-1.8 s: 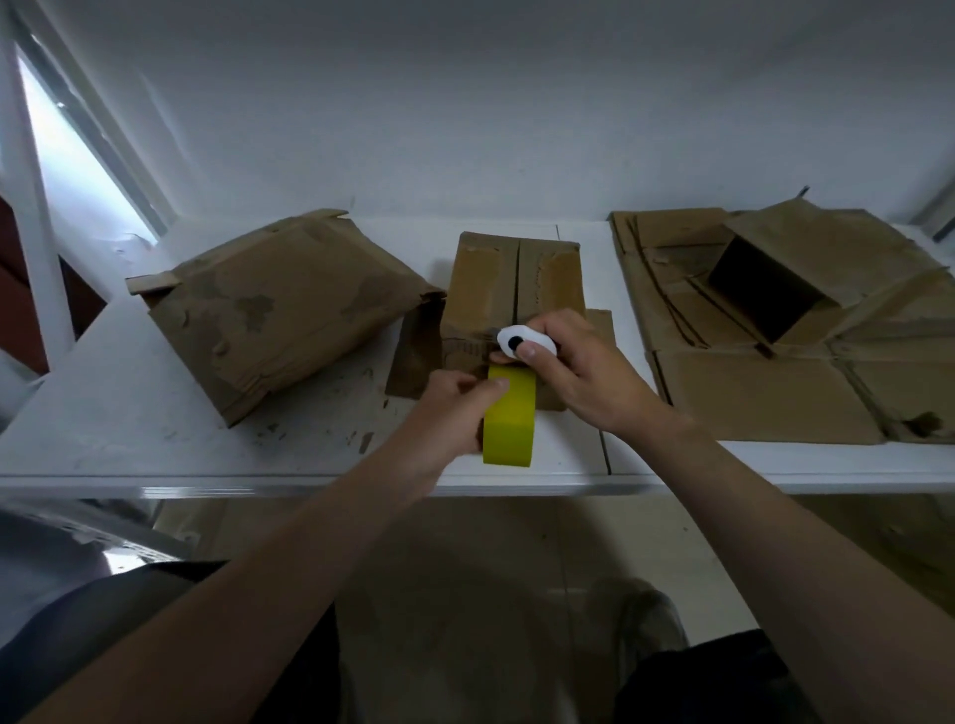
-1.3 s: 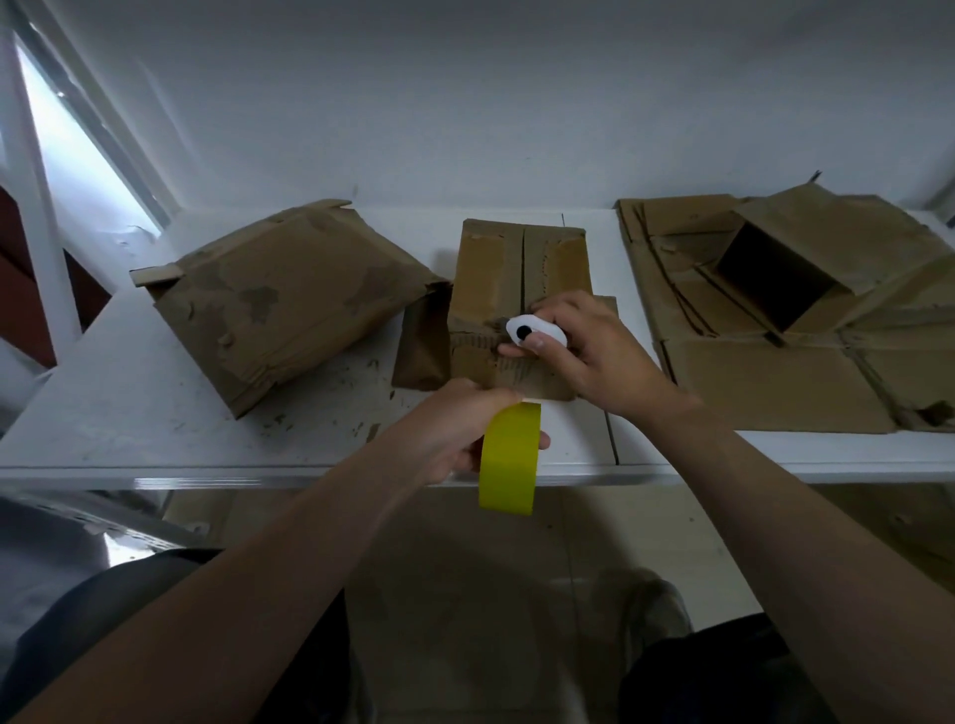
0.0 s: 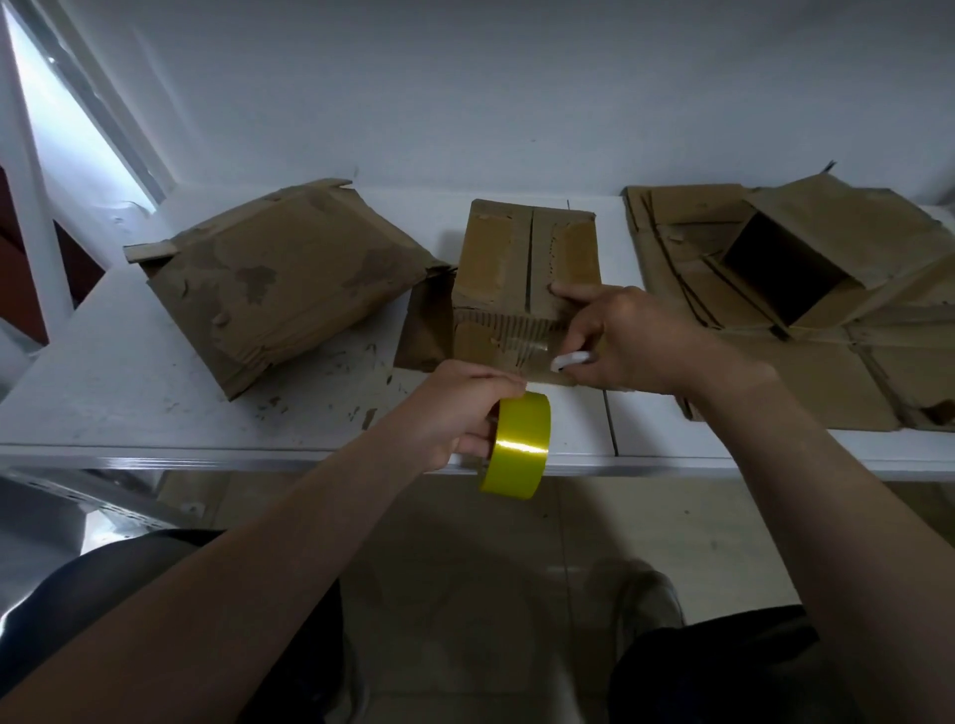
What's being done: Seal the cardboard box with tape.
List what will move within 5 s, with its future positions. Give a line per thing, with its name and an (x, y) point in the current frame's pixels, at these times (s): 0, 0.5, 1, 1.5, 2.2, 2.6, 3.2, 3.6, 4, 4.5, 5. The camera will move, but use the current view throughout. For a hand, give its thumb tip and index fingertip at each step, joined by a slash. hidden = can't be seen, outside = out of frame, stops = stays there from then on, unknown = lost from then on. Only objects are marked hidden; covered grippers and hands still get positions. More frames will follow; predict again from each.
small brown cardboard box: (524, 287) (528, 289) (528, 289) (521, 284) (536, 268) stops
yellow tape roll: (516, 445) (488, 434) (458, 417) (447, 417) (525, 329) (548, 324) (669, 338) (706, 314) (670, 316) (638, 314) (633, 323)
small white oval cutter: (571, 360) (616, 403) stops
left hand: (526, 387)/(529, 384) (501, 372)/(509, 371) (475, 355)/(480, 357) (462, 358)/(466, 354) (493, 321)/(503, 293) (483, 287)/(485, 291) (436, 265)/(436, 270) (399, 263)/(400, 272) (424, 286)/(422, 289) (443, 293)/(452, 294) (443, 298)/(412, 294)
right hand: (564, 372)/(567, 370) (604, 414)/(604, 406) (582, 307)/(582, 312) (525, 348)/(518, 285) (500, 374)/(538, 297) (523, 354)/(519, 299) (628, 370)/(622, 331) (653, 345)/(647, 320) (622, 342)/(621, 324) (596, 341)/(599, 322) (592, 360)/(598, 326)

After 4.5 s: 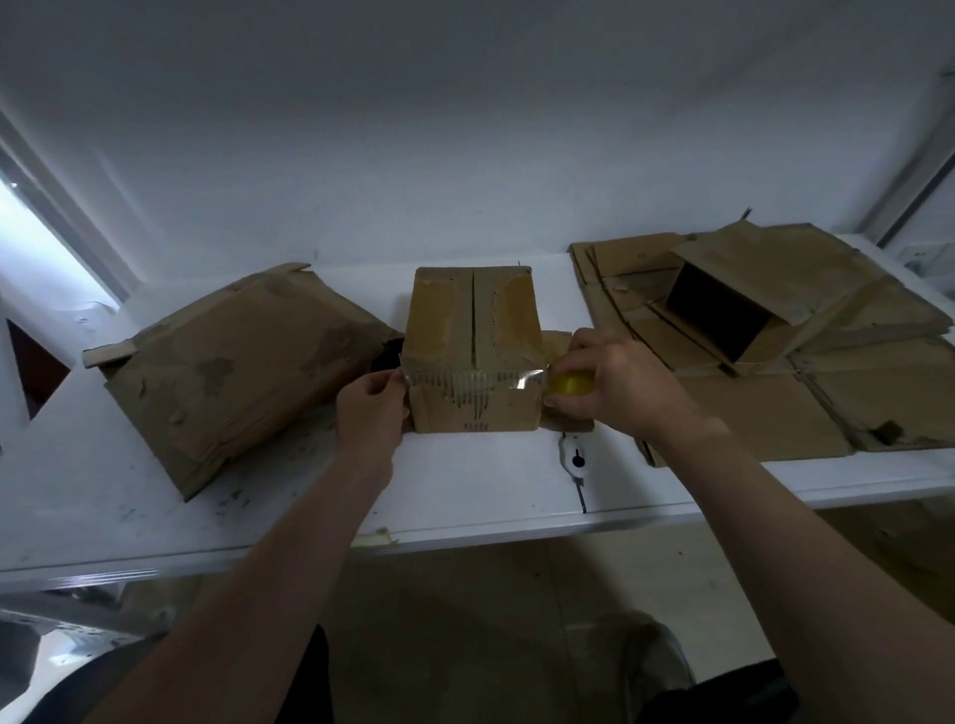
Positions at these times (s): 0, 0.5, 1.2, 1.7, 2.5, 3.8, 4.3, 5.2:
small brown cardboard box: (473, 348) (466, 355) (469, 338) (466, 356) (466, 364) (459, 355) (452, 353) (480, 330)
yellow tape roll: (573, 381) (567, 391) (598, 387) (598, 387) (598, 387) hidden hidden (552, 409)
left hand: (397, 369)/(406, 370) (397, 375)/(367, 373) (478, 404)/(480, 357) (443, 355)/(404, 318) (475, 390)/(431, 333) (397, 394)/(396, 390) (405, 376)/(379, 366) (503, 386)/(482, 371)
right hand: (548, 402)/(549, 382) (546, 421)/(548, 387) (478, 394)/(472, 350) (492, 410)/(526, 345) (489, 385)/(502, 357) (520, 388)/(517, 349) (521, 396)/(514, 347) (531, 421)/(534, 363)

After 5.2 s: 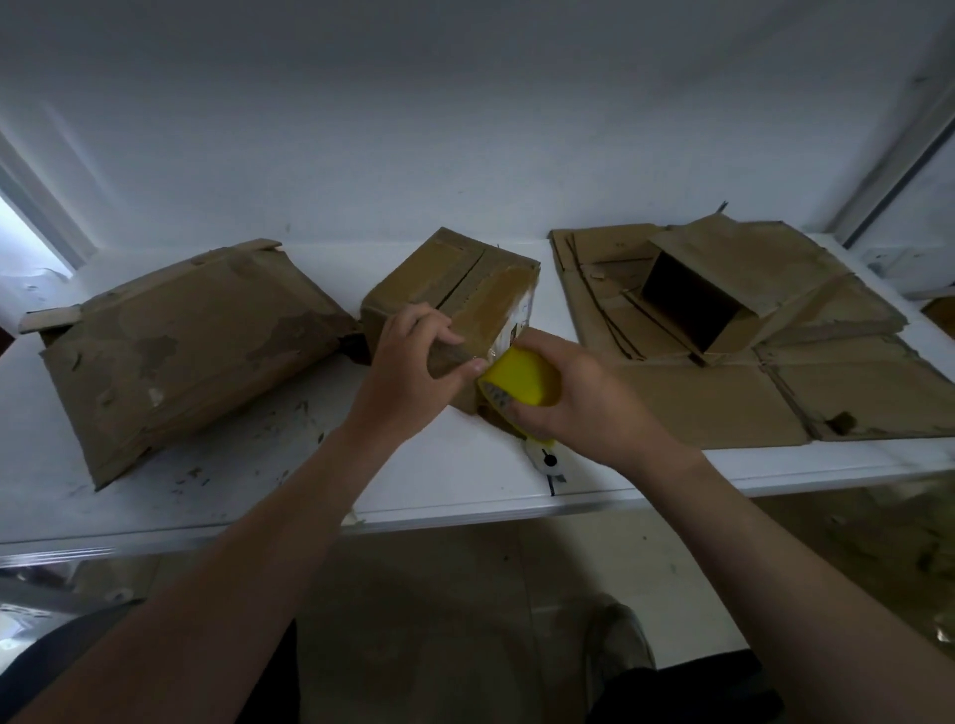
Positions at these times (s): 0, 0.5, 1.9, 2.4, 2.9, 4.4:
small brown cardboard box: (451, 306) (461, 295) (449, 303) (464, 394) (462, 385) (442, 382)
yellow tape roll: (521, 388) (481, 390) (409, 498) (409, 498) (409, 498) (417, 529)
small white oval cutter: (546, 455) (546, 455) (499, 284) (510, 393) (395, 413) (406, 434)
left hand: (476, 367)/(454, 352) (457, 346)/(433, 321) (401, 346)/(406, 361) (403, 401)/(382, 450) (397, 415)/(388, 413) (427, 475)/(416, 455)
right hand: (501, 403)/(507, 345) (512, 410)/(509, 349) (491, 289)/(501, 307) (504, 374)/(534, 414) (407, 406)/(416, 395) (420, 435)/(420, 419)

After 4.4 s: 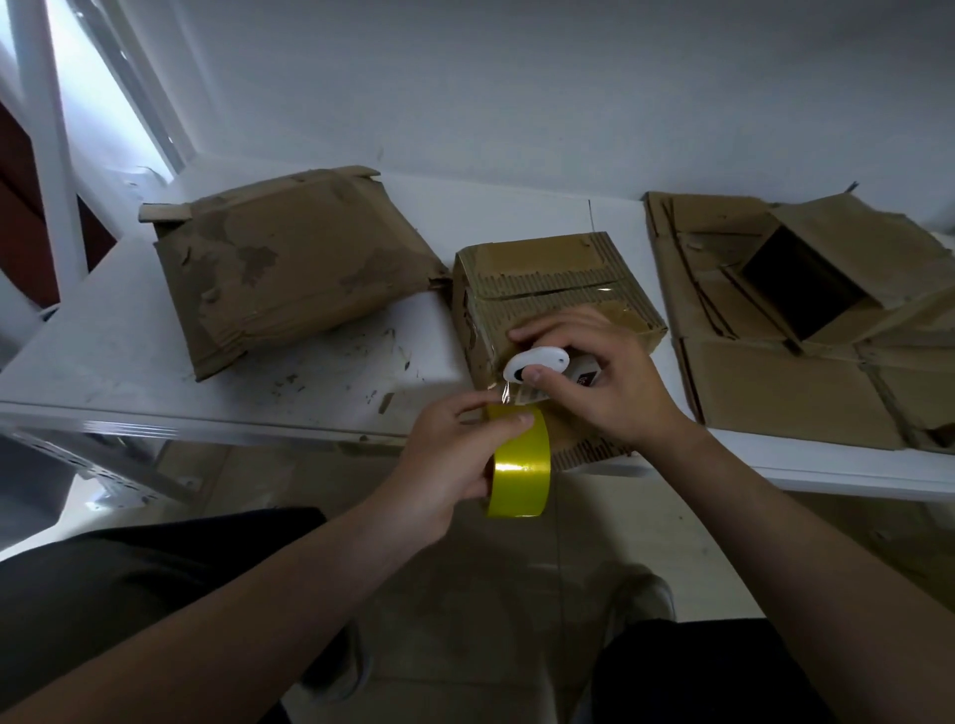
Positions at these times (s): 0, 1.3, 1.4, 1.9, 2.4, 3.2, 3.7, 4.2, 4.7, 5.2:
small brown cardboard box: (552, 325) (538, 331) (538, 331) (537, 331) (532, 321) (543, 304) (537, 295) stops
yellow tape roll: (518, 460) (519, 473) (517, 473) (520, 499) (432, 427) (450, 370) (422, 367) (421, 373) (424, 373) (491, 403)
small white oval cutter: (537, 364) (569, 392) (583, 384) (567, 387) (563, 339) (633, 375) (640, 374) (649, 373) (660, 371) (660, 371)
left hand: (529, 412)/(512, 393) (539, 436)/(522, 408) (537, 438)/(518, 409) (545, 462)/(527, 435) (466, 387)/(456, 363) (477, 341)/(463, 308) (449, 342)/(435, 307) (444, 349)/(434, 312) (447, 348)/(438, 316) (511, 373)/(491, 348)
right hand: (526, 373)/(527, 357) (563, 415)/(588, 397) (575, 408)/(602, 389) (552, 398)/(580, 389) (545, 345)/(556, 342) (624, 368)/(635, 367) (524, 325)/(518, 298) (513, 353)/(505, 294) (487, 354)/(499, 294) (596, 290)/(605, 261)

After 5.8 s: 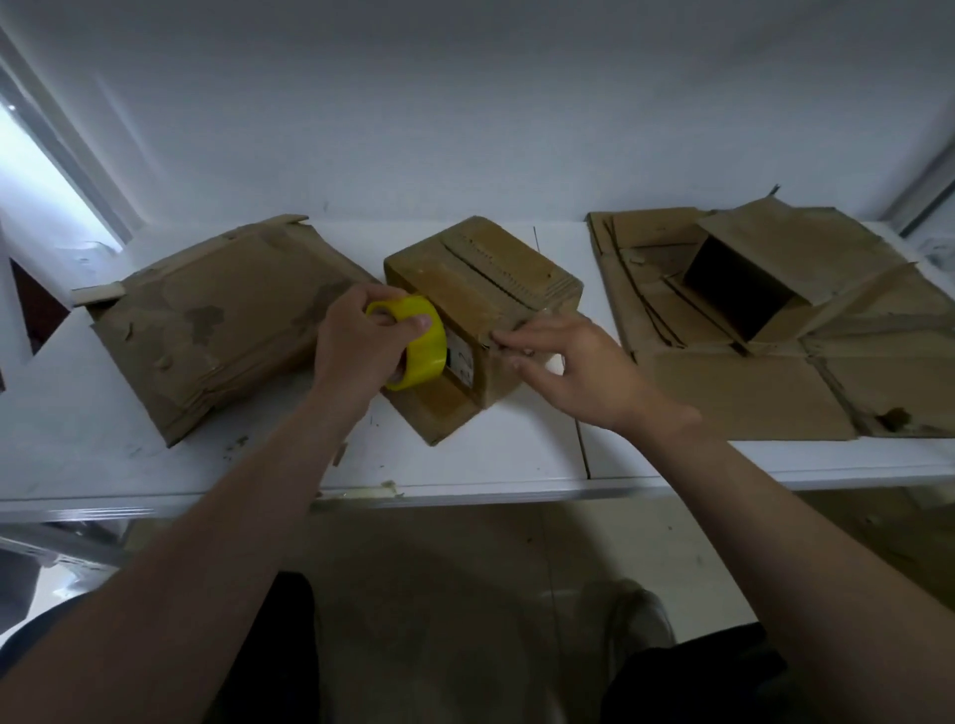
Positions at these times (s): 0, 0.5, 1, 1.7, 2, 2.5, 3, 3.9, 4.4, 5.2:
small brown cardboard box: (482, 309) (478, 312) (473, 301) (480, 275) stops
yellow tape roll: (410, 342) (442, 373) (383, 325) (481, 308) (487, 324) (480, 352) (528, 352) (596, 327) (579, 327) (579, 341)
left hand: (429, 308)/(403, 288) (461, 350)/(435, 320) (408, 290)/(375, 264) (447, 264)/(457, 257) (445, 292)/(442, 281) (438, 309)/(447, 304) (434, 294)/(439, 293) (378, 303)/(379, 297) (404, 310)/(412, 309) (381, 333)/(369, 325)
right hand: (513, 358)/(499, 336) (546, 321)/(550, 272) (519, 317)/(519, 286) (452, 343)/(487, 278) (457, 359)/(479, 291) (465, 392)/(471, 319) (506, 365)/(525, 310) (568, 351)/(564, 319) (552, 351)/(552, 323) (557, 366)/(553, 332)

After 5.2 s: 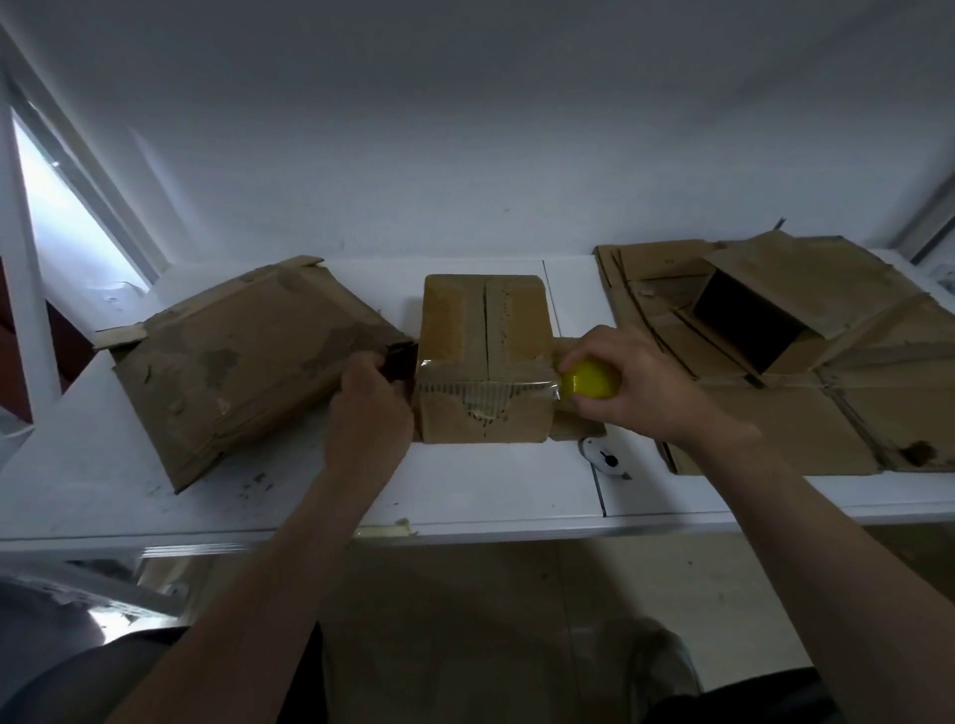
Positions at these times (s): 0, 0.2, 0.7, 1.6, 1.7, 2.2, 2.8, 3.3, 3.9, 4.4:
small brown cardboard box: (485, 355) (489, 347) (488, 350) (486, 349) (485, 348) (486, 349) (488, 349) (490, 346) (493, 330) (508, 322)
yellow tape roll: (591, 379) (588, 376) (629, 376) hidden hidden hidden hidden hidden (595, 388) (590, 398)
left hand: (396, 371)/(385, 364) (493, 404)/(499, 358) (481, 387)/(468, 341) (471, 372)/(411, 318) (448, 366)/(409, 333) (433, 367)/(429, 366) (472, 434)/(426, 374) (415, 355)/(412, 332) (531, 379)/(531, 353) (535, 363)/(515, 357)
right hand: (570, 403)/(565, 369) (569, 398)/(556, 363) (522, 396)/(518, 357) (522, 385)/(536, 370) (527, 385)/(532, 365) (526, 387)/(533, 364) (527, 386)/(534, 364) (529, 388)/(536, 365) (598, 426)/(607, 370) (577, 410)/(578, 358)

